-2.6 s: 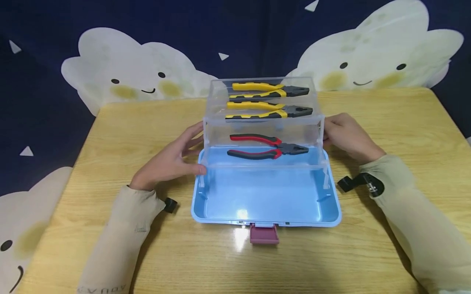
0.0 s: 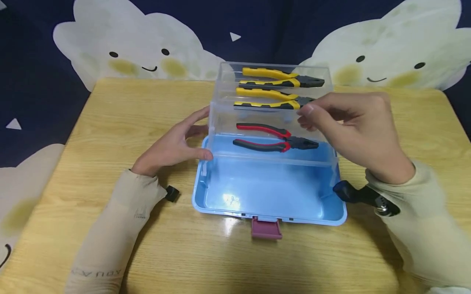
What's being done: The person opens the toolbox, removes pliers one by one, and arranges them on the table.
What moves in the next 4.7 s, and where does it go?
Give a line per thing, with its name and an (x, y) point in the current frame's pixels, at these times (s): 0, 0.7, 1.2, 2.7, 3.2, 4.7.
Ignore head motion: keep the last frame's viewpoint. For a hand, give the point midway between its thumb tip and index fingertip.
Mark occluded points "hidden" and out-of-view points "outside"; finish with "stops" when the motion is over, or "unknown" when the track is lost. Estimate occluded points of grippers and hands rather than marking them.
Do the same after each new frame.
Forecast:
red and black pliers: (281, 140) (281, 140) (281, 139) (285, 139) (286, 138) (312, 125)
right hand: (307, 114) (278, 129) (273, 139) (278, 143) (278, 141) (309, 127)

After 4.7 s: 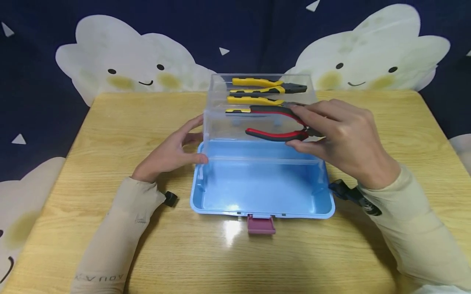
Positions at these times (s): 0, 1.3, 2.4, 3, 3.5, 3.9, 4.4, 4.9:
red and black pliers: (296, 127) (348, 106) (360, 101) (355, 110) (348, 117) (346, 120) stops
right hand: (292, 128) (342, 107) (354, 103) (350, 112) (346, 117) (345, 120) stops

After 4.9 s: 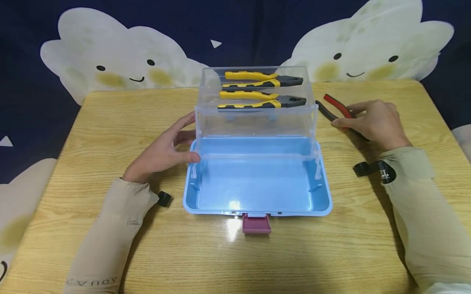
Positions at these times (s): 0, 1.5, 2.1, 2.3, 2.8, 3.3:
red and black pliers: (344, 115) (336, 122) stops
right hand: (343, 115) (339, 96) (319, 77) (302, 81) (279, 98) (273, 100)

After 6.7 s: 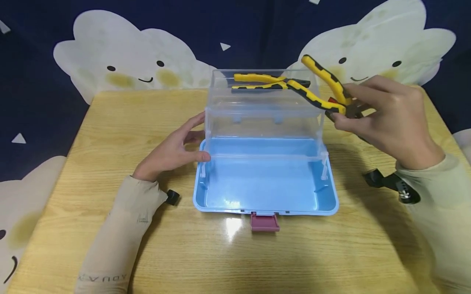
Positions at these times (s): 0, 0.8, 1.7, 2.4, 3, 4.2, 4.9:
yellow and black pliers: (337, 98) (371, 95) (392, 95) (389, 100) (380, 112) (376, 123) (362, 126)
right hand: (341, 103) (358, 103) (380, 98) (383, 104) (379, 117) (380, 126) (380, 108)

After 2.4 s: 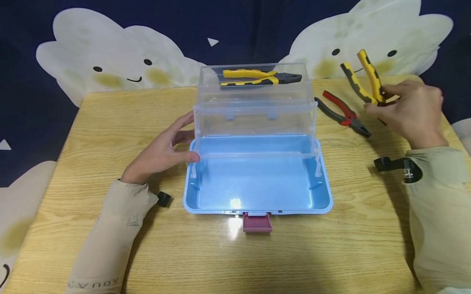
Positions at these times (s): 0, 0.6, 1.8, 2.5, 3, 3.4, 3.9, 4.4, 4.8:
yellow and black pliers: (374, 93) (368, 106) (365, 118) (346, 122) stops
right hand: (378, 96) (375, 110) (376, 119) (376, 100) (367, 82) (358, 65) (320, 62) (291, 71) (277, 76)

